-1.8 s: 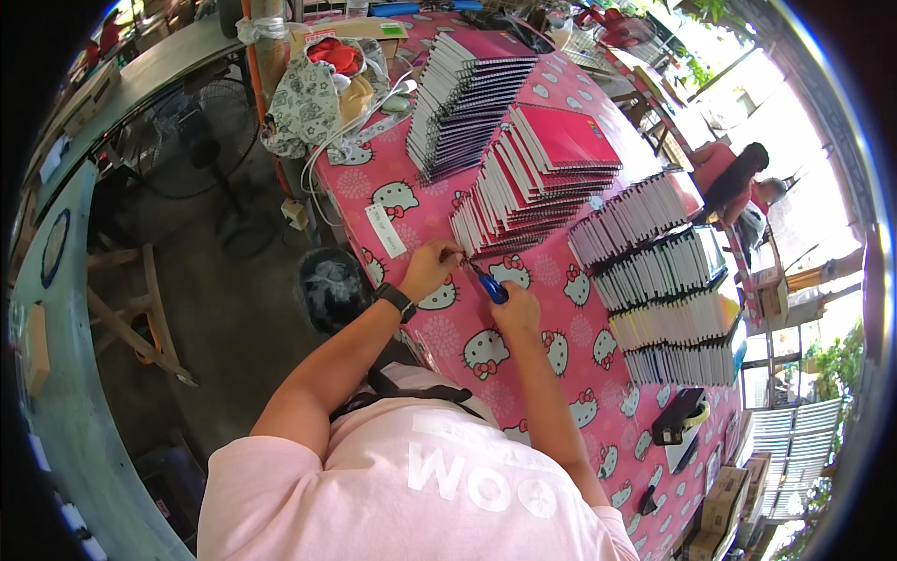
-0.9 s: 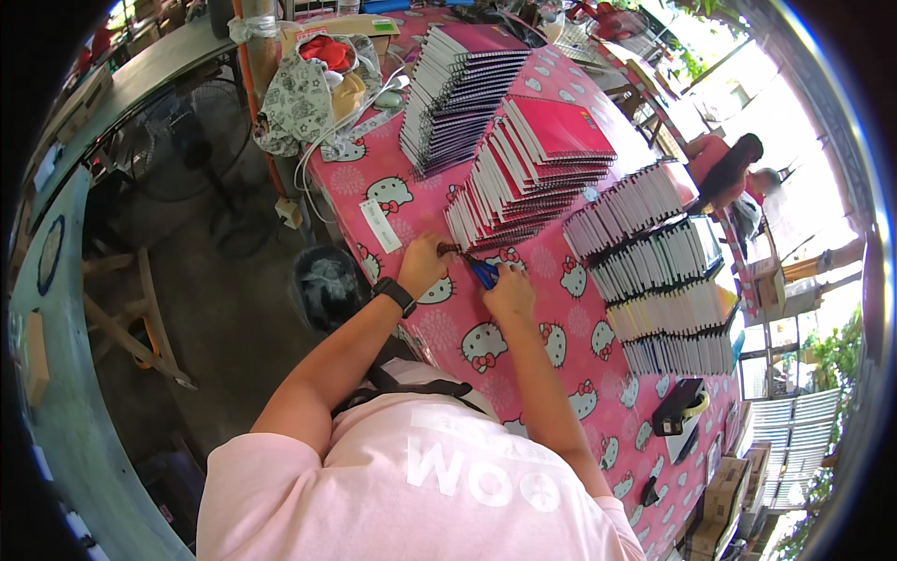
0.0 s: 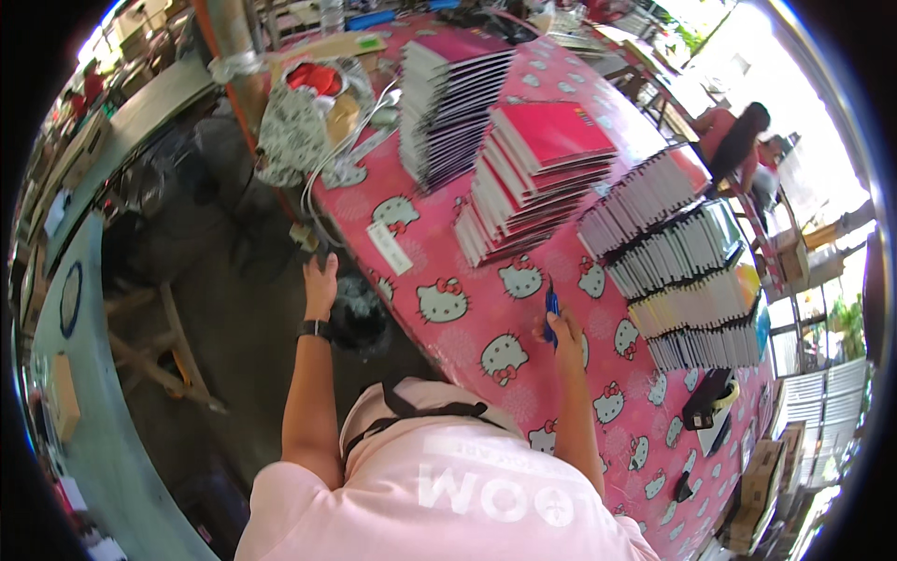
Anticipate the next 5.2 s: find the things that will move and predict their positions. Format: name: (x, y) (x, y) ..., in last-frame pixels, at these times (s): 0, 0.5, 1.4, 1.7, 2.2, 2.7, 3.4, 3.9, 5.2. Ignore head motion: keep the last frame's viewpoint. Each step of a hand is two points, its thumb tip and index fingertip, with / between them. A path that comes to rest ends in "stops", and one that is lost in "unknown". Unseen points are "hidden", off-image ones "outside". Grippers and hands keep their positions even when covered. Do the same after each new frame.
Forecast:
blue-handled cutting pliers: (551, 309) (551, 231) (546, 227) (545, 243) (547, 235) (535, 244) (529, 251) (529, 244) (530, 254)
left hand: (333, 255)/(318, 252) (572, 174)/(556, 99) (570, 179)/(546, 108) (572, 183)/(553, 110) (541, 187)/(550, 108) stops
right hand: (550, 314)/(547, 305) (540, 256)/(573, 215) (540, 253)/(569, 211) (544, 254)/(546, 229) (537, 259)/(569, 219) (536, 258)/(532, 234) (538, 258)/(517, 244) (520, 263)/(546, 229) (523, 275)/(548, 242)

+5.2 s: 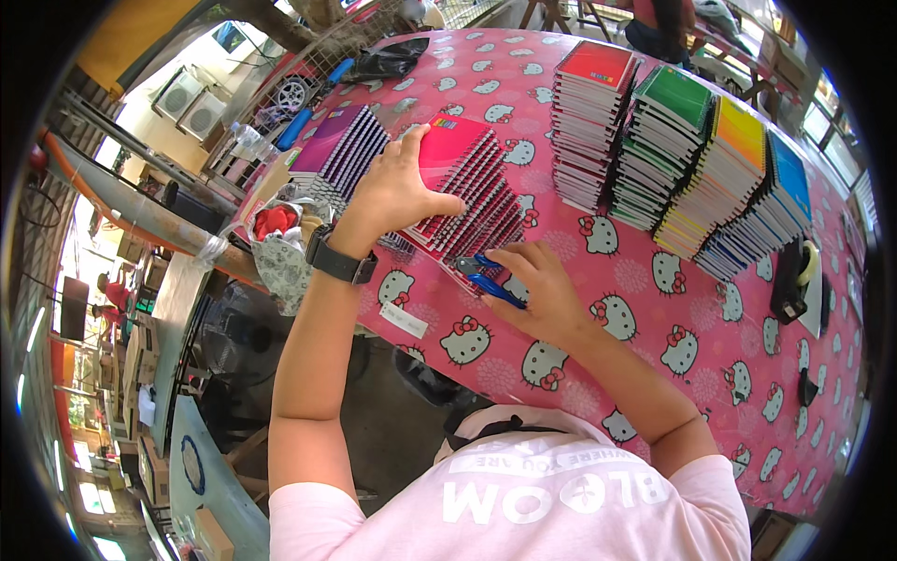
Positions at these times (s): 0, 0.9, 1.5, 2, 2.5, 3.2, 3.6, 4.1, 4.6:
blue-handled cutting pliers: (484, 276) (479, 278) (483, 284) (491, 282) (494, 283) (509, 283) stops
right hand: (490, 298)/(493, 255) (480, 295)/(483, 257) (486, 298)/(484, 286) (492, 300)/(493, 265) (497, 299)/(499, 270) (513, 301)/(514, 262) (508, 301)/(505, 281) (499, 302)/(500, 270) (507, 304)/(510, 270)

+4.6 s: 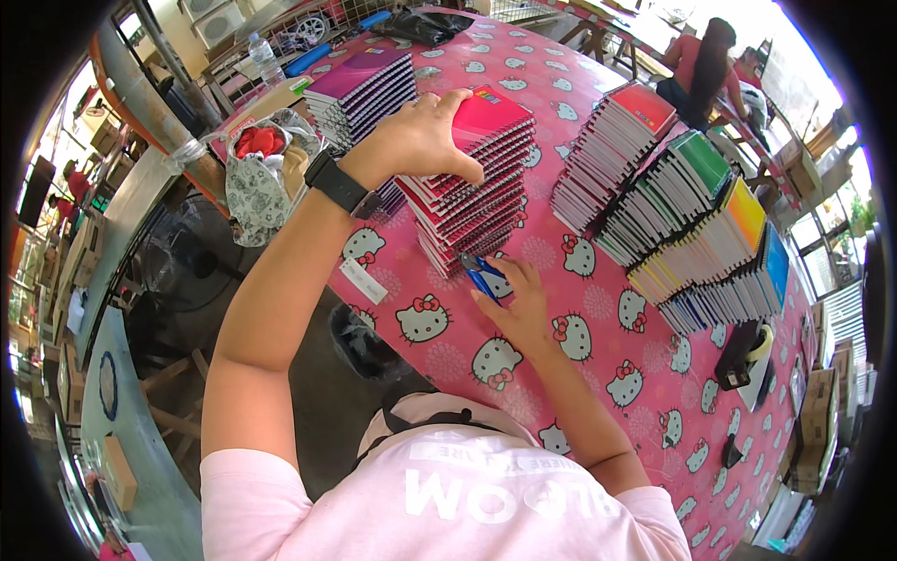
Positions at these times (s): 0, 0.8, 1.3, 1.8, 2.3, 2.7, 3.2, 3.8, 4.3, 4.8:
blue-handled cutting pliers: (481, 273) (478, 277) (483, 278) (483, 289) (486, 289) (474, 288) (481, 291) (474, 290) (476, 296) (480, 302)
right hand: (479, 294)/(492, 261) (475, 295)/(486, 263) (480, 294)/(492, 264) (488, 285)/(480, 285) (481, 299)/(485, 280) (474, 303)/(485, 276) (474, 303)/(484, 281) (473, 303)/(480, 277) (476, 309)/(483, 281) (480, 304)/(479, 292)

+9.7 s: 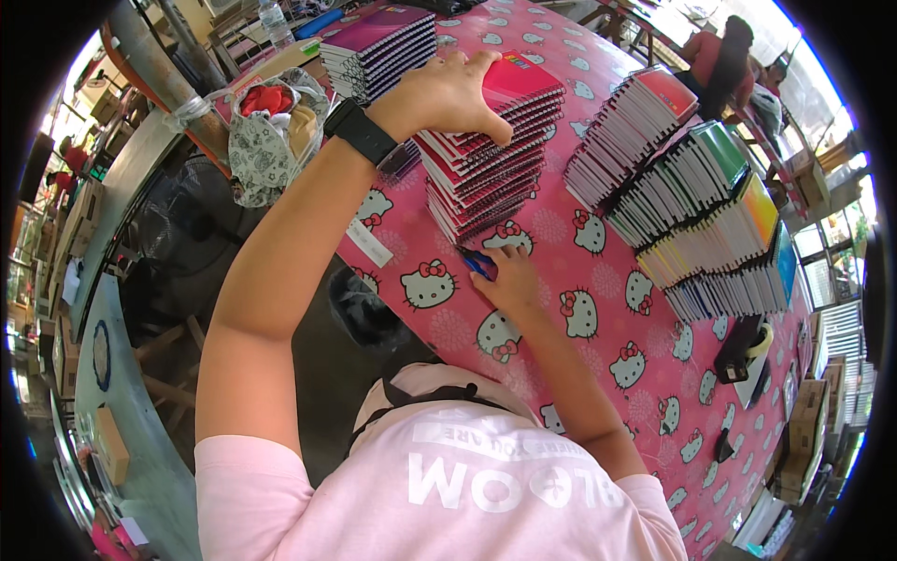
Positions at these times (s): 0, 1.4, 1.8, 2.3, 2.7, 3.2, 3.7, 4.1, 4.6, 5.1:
blue-handled cutting pliers: (476, 262) (473, 280) (469, 276) (469, 274) (478, 261) (476, 268) (561, 286) (532, 294) stops
left hand: (496, 135)/(492, 53) (502, 137)/(490, 52) (506, 136)/(494, 53) (508, 136)/(493, 53) (507, 137)/(492, 53) (524, 126)/(497, 41) (404, 174)/(412, 155) (436, 225)/(443, 214) (431, 208)/(423, 174) (429, 257)/(434, 236)
right hand: (475, 277)/(486, 253) (474, 293)/(493, 263) (482, 289)/(485, 256) (484, 288)/(487, 257) (495, 262)/(493, 253) (491, 274)/(490, 250) (517, 254)/(523, 238) (519, 200)/(503, 199) (538, 209)/(528, 207) (537, 201)/(514, 198)

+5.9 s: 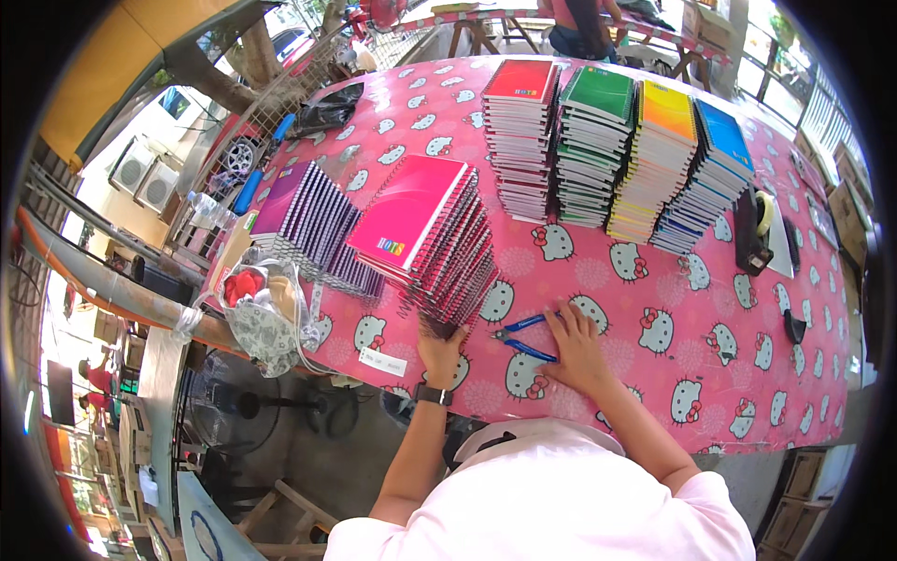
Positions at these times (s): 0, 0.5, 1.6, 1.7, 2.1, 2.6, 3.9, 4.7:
blue-handled cutting pliers: (521, 337) (554, 307) (560, 316) (560, 316) (556, 317) (545, 323) (490, 267) (494, 272)
left hand: (468, 330)/(435, 306) (466, 339)/(439, 307) (433, 321)/(431, 311) (432, 323)/(429, 312) (398, 314)/(382, 298) (451, 292)/(414, 286) (434, 286)/(417, 281) (436, 290)/(419, 283)
right hand: (541, 370)/(547, 316) (552, 324)/(555, 287) (504, 280)/(497, 266) (502, 281)/(495, 265) (566, 335)/(566, 298) (555, 322)/(552, 327) (510, 288)/(500, 244) (514, 290)/(508, 255)

